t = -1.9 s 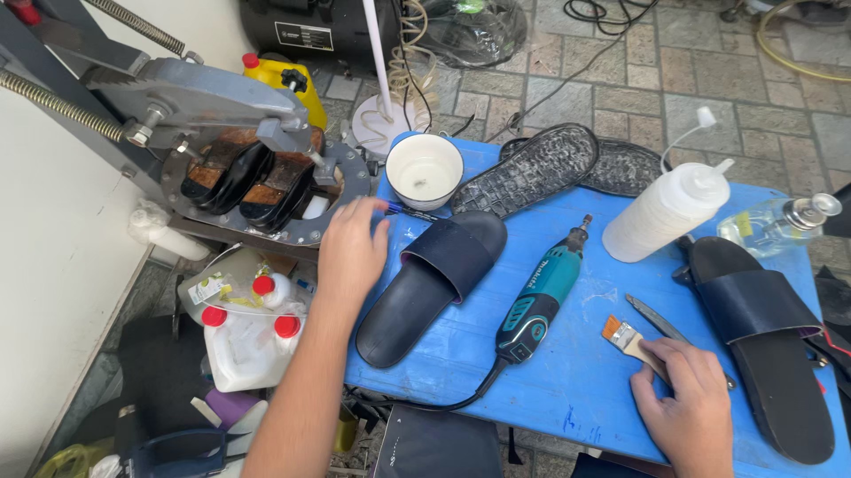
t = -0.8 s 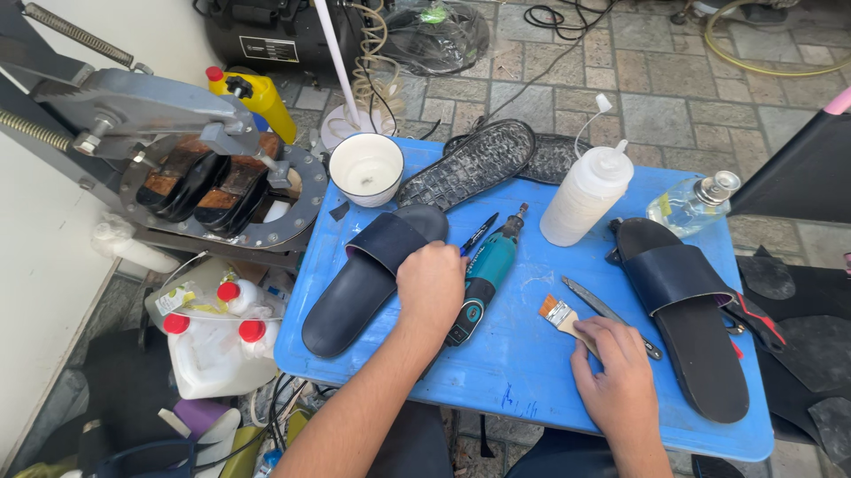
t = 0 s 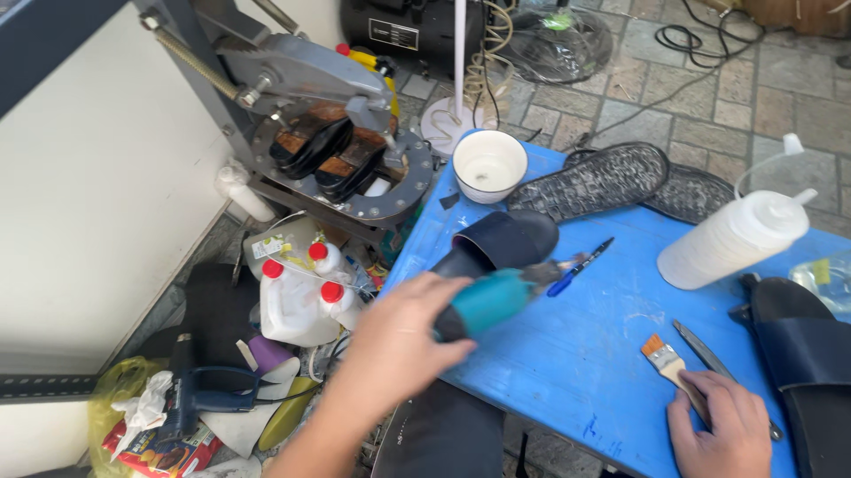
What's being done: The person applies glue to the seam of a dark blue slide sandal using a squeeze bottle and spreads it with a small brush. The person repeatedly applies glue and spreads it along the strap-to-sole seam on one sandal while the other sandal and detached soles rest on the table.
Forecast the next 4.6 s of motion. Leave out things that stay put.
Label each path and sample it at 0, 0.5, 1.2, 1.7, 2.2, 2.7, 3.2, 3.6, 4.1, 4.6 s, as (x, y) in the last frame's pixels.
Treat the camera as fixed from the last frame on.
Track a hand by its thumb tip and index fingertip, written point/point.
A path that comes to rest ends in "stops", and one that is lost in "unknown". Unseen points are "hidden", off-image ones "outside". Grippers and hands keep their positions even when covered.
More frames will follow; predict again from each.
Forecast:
teal rotary tool: (484, 304) (375, 199) (377, 185) stops
dark blue slide sandal: (481, 262) (481, 262) (481, 262) (498, 270) (545, 342) (575, 363) (501, 302) (480, 285) (458, 278) (458, 278)
dark blue slide sandal: (811, 378) (811, 378) (811, 378) (811, 378) (811, 378) (811, 378) (811, 378) (811, 378) (816, 382) (617, 388)
white squeeze bottle: (731, 240) (731, 240) (731, 240) (742, 236) (752, 303) (738, 326) (750, 299) (733, 259) stops
left hand: (467, 351)/(463, 285) (376, 222)/(369, 181) (437, 230)/(424, 226) (508, 310)/(492, 267) (548, 386)/(550, 343) (579, 410)/(543, 350) (502, 353)/(521, 294) (505, 325)/(534, 292) (523, 323)/(529, 291) (657, 423)/(648, 323)
right hand: (680, 396)/(687, 381) (680, 399)/(689, 379) (682, 373)/(708, 350) (778, 266)/(676, 234) (819, 319)/(745, 273) (823, 348)/(721, 295) (794, 310)/(725, 274) (778, 313)/(703, 288) (810, 445)/outside (609, 467)/(671, 450)

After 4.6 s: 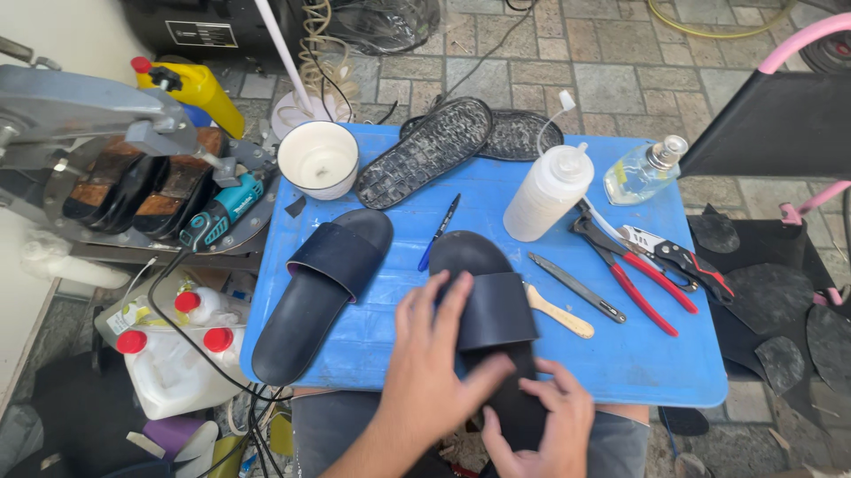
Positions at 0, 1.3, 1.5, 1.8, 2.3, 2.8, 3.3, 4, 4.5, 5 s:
dark blue slide sandal: (495, 339) (427, 341) (427, 331) (448, 300) (430, 279) stops
white squeeze bottle: (548, 193) (548, 193) (560, 201) (557, 212) (517, 251) (489, 279) (458, 264) (490, 310) (524, 327) (556, 315)
crumpled white cloth: hidden hidden hidden outside outside outside outside (79, 453) (387, 387) (451, 355)
left hand: (497, 366)/(463, 281) (419, 322)/(411, 276) (393, 318)/(378, 289) (397, 286)/(382, 264) (176, 375)/(172, 367) outside outside (78, 450)/(67, 476) (407, 383)/(373, 323) (442, 318)/(457, 319)
right hand: (489, 416)/(528, 381) (573, 280)/(554, 271) (605, 229)/(521, 212) (565, 223)/(525, 200) (508, 244)/(490, 233) (470, 260)/(446, 250) (463, 249)/(438, 239) (507, 333)/(481, 275) (552, 352)/(524, 295) (582, 339)/(548, 286)

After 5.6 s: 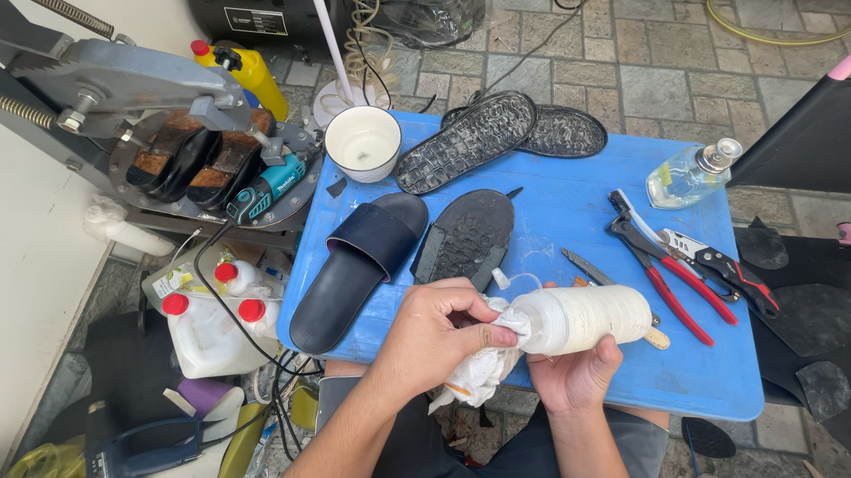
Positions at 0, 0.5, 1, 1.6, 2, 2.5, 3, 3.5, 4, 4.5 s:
crumpled white cloth: (481, 358) (484, 358) (493, 335) (496, 325) (485, 335) (223, 393) (171, 343) stops
left hand: (512, 342)/(499, 328) (497, 347)/(495, 332) (496, 327)/(494, 315) (493, 312)/(483, 306) (467, 311)/(463, 305) (221, 370)/(218, 355) (493, 345)/(491, 305) (511, 312)/(507, 304) (489, 294)/(500, 300) (439, 275)/(449, 287)
right hand: (611, 336)/(574, 285) (613, 342)/(579, 286) (611, 334)/(577, 281) (610, 331)/(579, 279) (619, 326)/(578, 279) (630, 322)/(589, 279) stops

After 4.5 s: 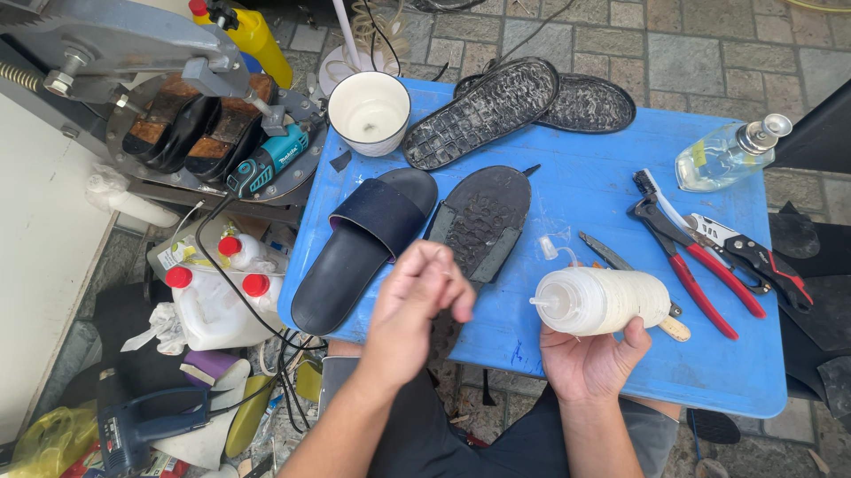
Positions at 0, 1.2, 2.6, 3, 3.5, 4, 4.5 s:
dark blue slide sandal: (468, 255) (484, 311) (473, 328) stops
white squeeze bottle: (602, 300) (584, 268) (662, 269) (661, 269) (663, 270) (662, 275) (661, 283)
left hand: (440, 265)/(450, 277) (494, 294)/(485, 245) (465, 323)/(492, 274) stops
right hand: (642, 319)/(595, 269) (628, 278)/(572, 239) (657, 280)/(657, 236) (657, 281)/(657, 237) (656, 280)/(667, 237) (654, 287)/(667, 241) (653, 295)/(664, 247)

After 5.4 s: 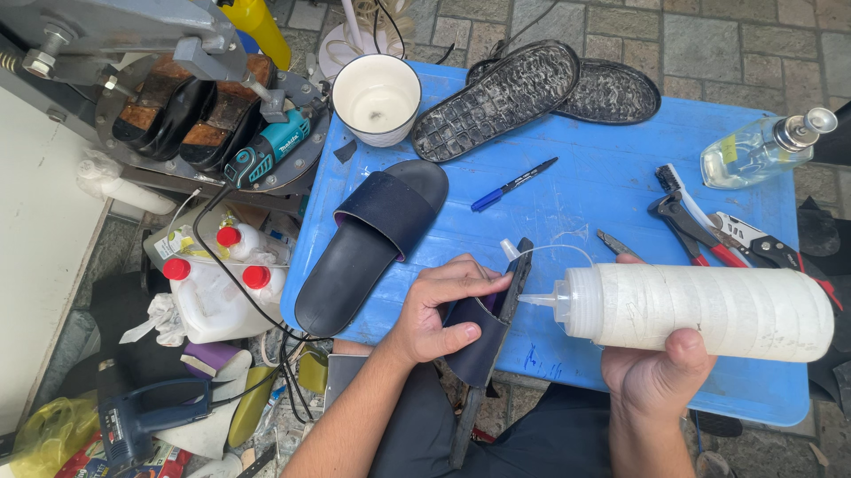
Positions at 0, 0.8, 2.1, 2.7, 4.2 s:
white squeeze bottle: (695, 309) (687, 323) (664, 336) (645, 346) (591, 159)
left hand: (478, 334)/(505, 279) (478, 333)/(501, 285) (475, 329)/(502, 273) (474, 326)/(500, 271) (457, 324)/(489, 271)
right hand: (682, 328)/(680, 272) (678, 344)/(670, 281) (654, 360)/(641, 292) (640, 367)/(619, 302) (618, 161)/(549, 142)

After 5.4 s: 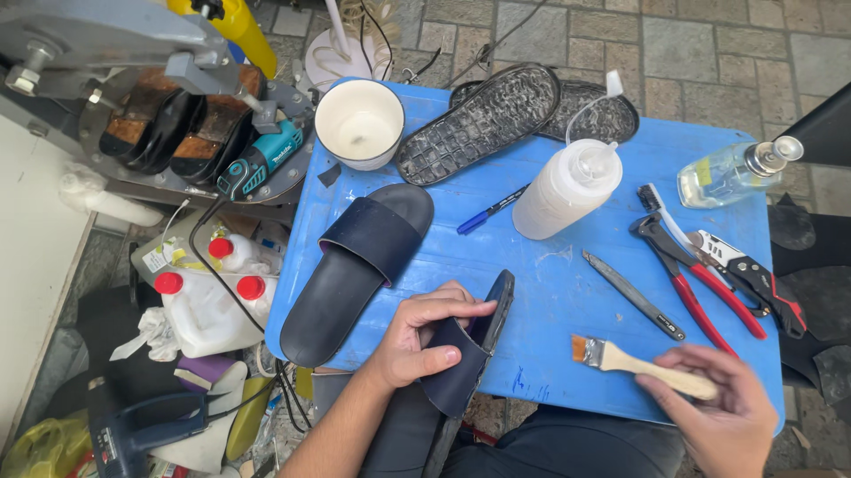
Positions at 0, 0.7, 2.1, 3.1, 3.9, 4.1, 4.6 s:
dark blue slide sandal: (455, 376) (463, 362) stops
small wooden-handled brush: (641, 368) (624, 308) (582, 324) (579, 327) (577, 333) (581, 337) (577, 298)
right hand: (651, 377)/(685, 347) (573, 314)/(589, 295) (538, 330)/(550, 308) (535, 338)/(545, 317) (534, 333)/(548, 314) (538, 348)/(550, 328) (536, 309)/(549, 292)

